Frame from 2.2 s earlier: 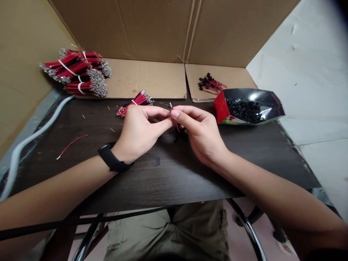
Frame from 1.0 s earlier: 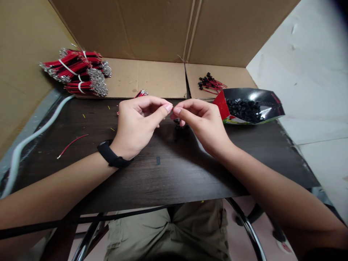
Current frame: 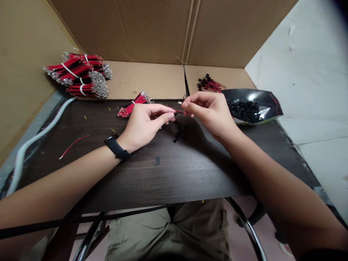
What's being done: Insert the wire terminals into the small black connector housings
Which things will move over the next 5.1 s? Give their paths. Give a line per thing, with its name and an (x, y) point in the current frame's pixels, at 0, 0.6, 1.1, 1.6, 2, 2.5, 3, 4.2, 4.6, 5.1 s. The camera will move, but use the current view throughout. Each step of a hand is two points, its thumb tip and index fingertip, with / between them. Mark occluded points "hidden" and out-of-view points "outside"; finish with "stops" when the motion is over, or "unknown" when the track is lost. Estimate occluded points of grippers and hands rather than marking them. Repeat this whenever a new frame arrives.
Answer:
red and black wire pair: (185, 106) (178, 110) (180, 106) (181, 105) (179, 106) (180, 106) (179, 108) (178, 108) (179, 106) (178, 109)
small black connector housing: (175, 114) (171, 113) (166, 100) (168, 103) (171, 106) (173, 106) (173, 107) (171, 106) (167, 108) hidden
left hand: (177, 114)/(178, 114) (178, 119)/(172, 113) (168, 104)/(166, 100) (169, 106)/(169, 102) (171, 107)/(173, 103) (177, 109)/(177, 103) (175, 109)/(176, 103) (174, 105)/(177, 103) (169, 108)/(172, 103) (178, 110)/(175, 108)
right hand: (180, 104)/(182, 108) (174, 109)/(178, 113) (177, 105)/(180, 109) (178, 104)/(181, 109) (176, 105)/(179, 110) (176, 105)/(179, 111) (176, 107)/(179, 110) (173, 109)/(178, 112) stops

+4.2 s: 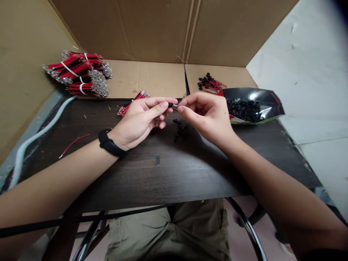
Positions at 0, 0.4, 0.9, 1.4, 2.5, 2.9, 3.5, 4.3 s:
left hand: (174, 104)/(177, 102) (168, 107)/(172, 102) (178, 109)/(175, 107) (177, 109)/(175, 107) (176, 109)/(175, 107) (174, 105)/(176, 103) (178, 106)/(175, 102) (178, 111)/(175, 105)

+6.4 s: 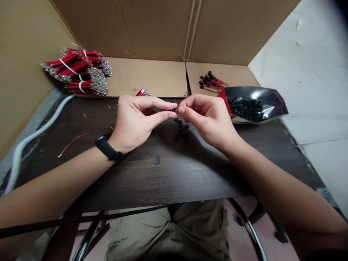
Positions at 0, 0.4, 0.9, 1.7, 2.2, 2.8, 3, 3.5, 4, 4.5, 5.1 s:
red and black wire pair: (179, 110) (178, 112) (179, 102) (212, 79) hidden hidden hidden hidden hidden hidden hidden
small black connector housing: (176, 110) (175, 112) (168, 100) (209, 74) hidden hidden hidden hidden hidden hidden hidden
red and black wire pair: hidden hidden (177, 108) (177, 108) (177, 108) (179, 108) (180, 104) (175, 116) stops
small tied bundle of red and black wires: (139, 96) (139, 96) (138, 99) (137, 102) (144, 102) (136, 100) (137, 102) (134, 102) stops
left hand: (177, 115)/(178, 106) (176, 116)/(179, 107) (173, 102)/(170, 88) (148, 110)/(143, 102) (155, 112)/(151, 104) (147, 109)/(140, 104) (147, 107)/(142, 99) (170, 115)/(174, 118) (180, 114)/(175, 118) (176, 112)/(179, 115) (177, 113)/(179, 117)
right hand: (175, 107)/(182, 116) (170, 110)/(180, 118) (185, 100)/(188, 102) (212, 77)/(208, 76) (186, 106)/(178, 103) (189, 111)/(189, 115) (190, 110)/(190, 112) (178, 119)/(180, 119) (172, 109)/(175, 107) (173, 107)/(175, 108) (170, 107)/(176, 109)

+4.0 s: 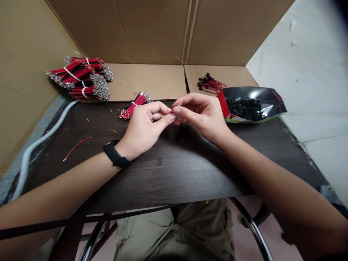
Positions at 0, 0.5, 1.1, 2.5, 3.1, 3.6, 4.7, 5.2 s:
red and black wire pair: (176, 116) (174, 114) (175, 115) (175, 115) (178, 126) (176, 115) (181, 109) (181, 108)
left hand: (180, 115)/(175, 119) (175, 114)/(179, 117) (177, 115)/(179, 118) (175, 115)/(177, 114) (175, 112)/(176, 111) (172, 107)/(171, 110) (176, 113)/(179, 108) (177, 116)/(171, 111)
right hand: (171, 110)/(174, 109) (172, 109)/(175, 109) (169, 109)/(175, 111) (170, 110)/(176, 113) (165, 119)/(174, 120) (169, 110)/(173, 116) (179, 109)/(181, 113) (181, 110)/(182, 114)

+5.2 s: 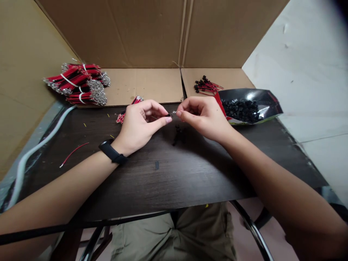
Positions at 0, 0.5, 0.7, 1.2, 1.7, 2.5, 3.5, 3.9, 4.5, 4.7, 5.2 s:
red and black wire pair: (177, 112) (177, 114) (177, 114) (177, 114) (176, 113) (176, 115) (175, 115) (174, 118) (174, 116) (174, 118) (171, 107)
small black connector housing: (169, 115) (168, 114) (169, 111) (170, 113) (170, 113) (170, 115) (171, 115) (171, 118) (170, 116) (169, 118) (161, 106)
left hand: (173, 120)/(168, 116) (172, 118)/(166, 112) (170, 114)/(169, 111) (171, 117)/(169, 111) (173, 119)/(171, 113) (171, 120)/(171, 113) (172, 119)/(170, 113) (172, 120)/(172, 116) (172, 119)/(170, 113) (170, 120)/(171, 115) (168, 113)/(164, 105)
right hand: (177, 114)/(179, 118) (177, 114)/(178, 117) (177, 114)/(178, 117) (175, 114)/(177, 117) (175, 113)/(177, 118) (175, 114)/(176, 119) (172, 118)/(176, 121) (171, 120)/(174, 123) (172, 116)/(174, 120) (172, 118)/(173, 122) (175, 113)/(178, 106)

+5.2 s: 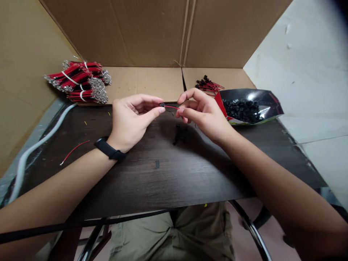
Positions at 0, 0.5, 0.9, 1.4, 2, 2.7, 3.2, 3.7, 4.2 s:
red and black wire pair: (172, 107) (184, 104) (190, 103) (197, 101) (203, 95) hidden hidden hidden hidden
small black connector housing: (162, 105) (175, 103) (183, 102) (190, 101) (191, 93) (191, 93) hidden hidden hidden
small tied bundle of red and black wires: (135, 103) (135, 103) (135, 103) (135, 103) (135, 103) (135, 103) (135, 106) (146, 108) (147, 109)
left hand: (169, 112)/(165, 104) (145, 95)/(145, 94) (140, 97)/(138, 94) (140, 95)/(136, 95) (140, 98)/(138, 98) (140, 99)/(138, 99) (147, 115)/(136, 106) (158, 115)/(156, 106) (158, 116)/(155, 107)
right hand: (176, 113)/(179, 106) (185, 108)/(188, 82) (193, 106)/(186, 87) (201, 103)/(193, 102) (218, 85)/(214, 78) (202, 94)/(192, 79) (199, 71)/(193, 69) (165, 113)/(166, 111) (164, 114)/(166, 115)

